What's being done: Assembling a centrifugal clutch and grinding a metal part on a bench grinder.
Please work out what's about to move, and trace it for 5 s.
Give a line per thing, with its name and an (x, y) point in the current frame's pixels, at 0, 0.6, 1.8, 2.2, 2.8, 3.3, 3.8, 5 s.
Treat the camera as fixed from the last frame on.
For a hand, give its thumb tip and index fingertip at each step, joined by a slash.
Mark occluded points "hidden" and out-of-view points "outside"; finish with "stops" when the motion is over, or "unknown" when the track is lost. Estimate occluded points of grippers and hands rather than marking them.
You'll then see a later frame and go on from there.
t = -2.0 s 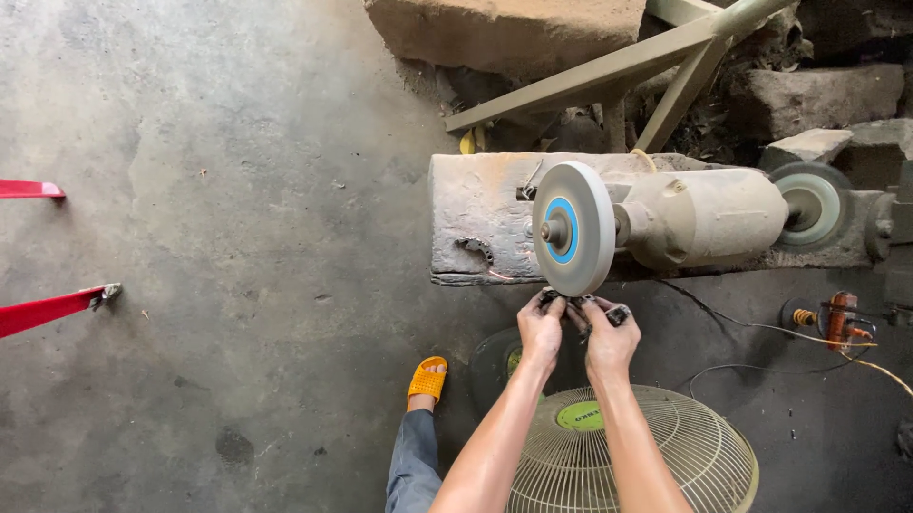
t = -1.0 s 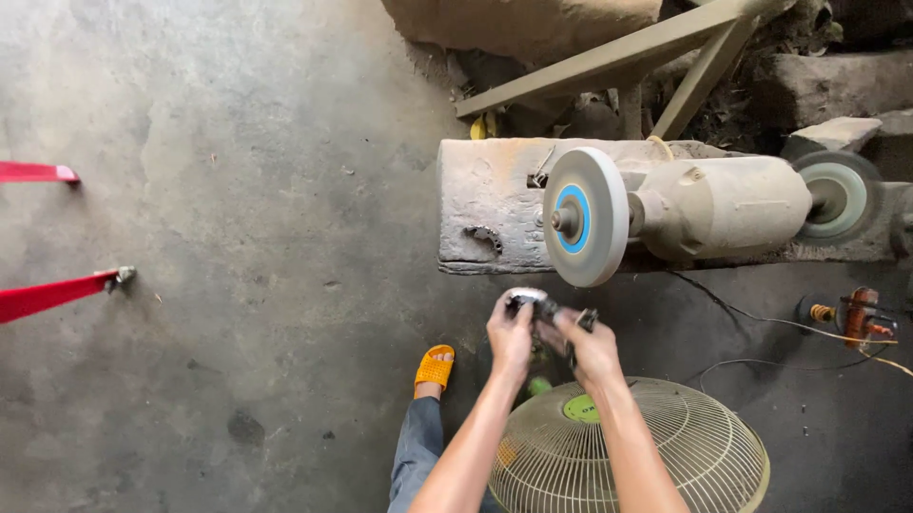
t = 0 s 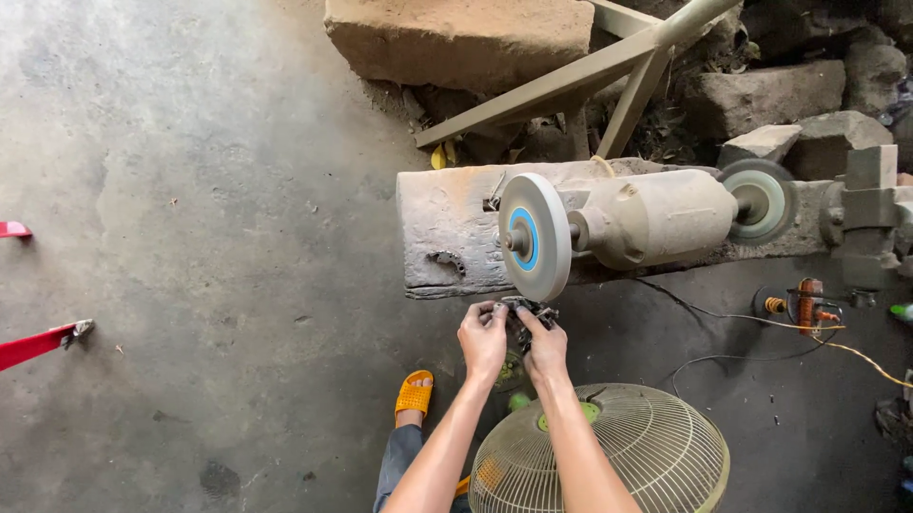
curved metal clutch shoes: (525, 313) (536, 313) (534, 304) (512, 340) (522, 409) (560, 368) (549, 349) (557, 322)
curved metal clutch shoe: (448, 259) (448, 259) (448, 259) (448, 259) (448, 259) (484, 316) (520, 302) (539, 291)
left hand: (504, 306)/(497, 304) (515, 305)/(511, 303) (515, 315)/(510, 314) (499, 356)/(491, 340) (447, 257)/(446, 234) (482, 322)/(475, 306) (523, 308)/(512, 298) (531, 290)/(531, 288)
right hand: (518, 304)/(525, 308) (532, 304)/(543, 309) (524, 300)/(533, 313) (509, 326)/(516, 327) (520, 374)/(512, 367) (567, 342)/(559, 326) (545, 313)/(548, 311) (555, 293)/(562, 293)

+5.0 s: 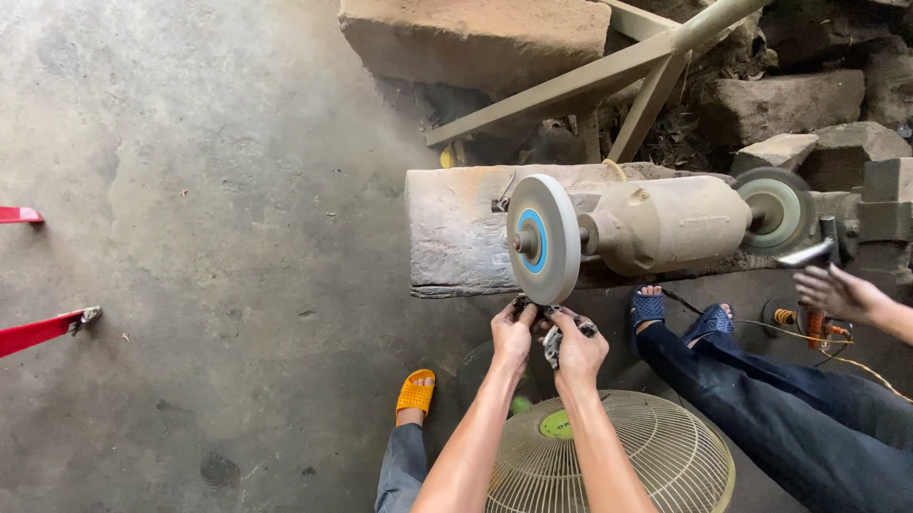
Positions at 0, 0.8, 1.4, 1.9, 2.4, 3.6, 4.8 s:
curved metal clutch shoes: (556, 342) (549, 336) (555, 343) (557, 335) (562, 332) (540, 333) (550, 336)
right hand: (555, 313)/(562, 312) (547, 306)/(555, 303) (556, 315)/(563, 314) (551, 307)/(561, 303) (556, 302)/(567, 300) (537, 302)/(548, 309) (550, 303)/(561, 307)

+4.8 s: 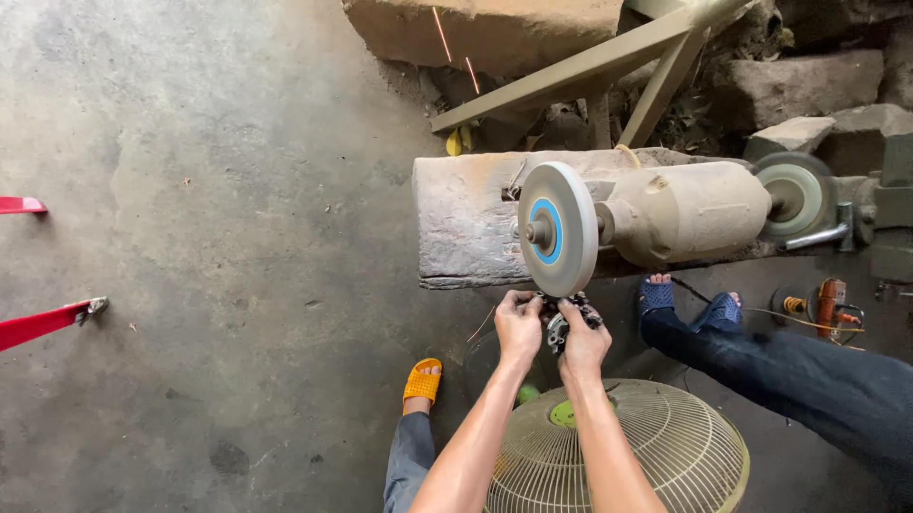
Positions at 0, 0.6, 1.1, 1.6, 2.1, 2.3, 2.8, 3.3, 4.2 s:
curved metal clutch shoes: (559, 331) (557, 325) (558, 335) (563, 314) (552, 333) (534, 353) (479, 399) (460, 487) (412, 449)
left hand: (536, 300)/(534, 297) (530, 310)/(527, 308) (529, 322)/(521, 316) (545, 297)/(541, 294) (544, 311)/(554, 308) (536, 324)/(551, 318) (470, 390)/(494, 370) (449, 480)/(459, 439) (403, 443)/(409, 422)
right hand: (559, 298)/(571, 302) (543, 295)/(554, 298) (541, 305)/(549, 304) (560, 282)/(564, 287) (535, 347)/(546, 325) (575, 341)/(564, 318) (640, 271)/(636, 254) unknown

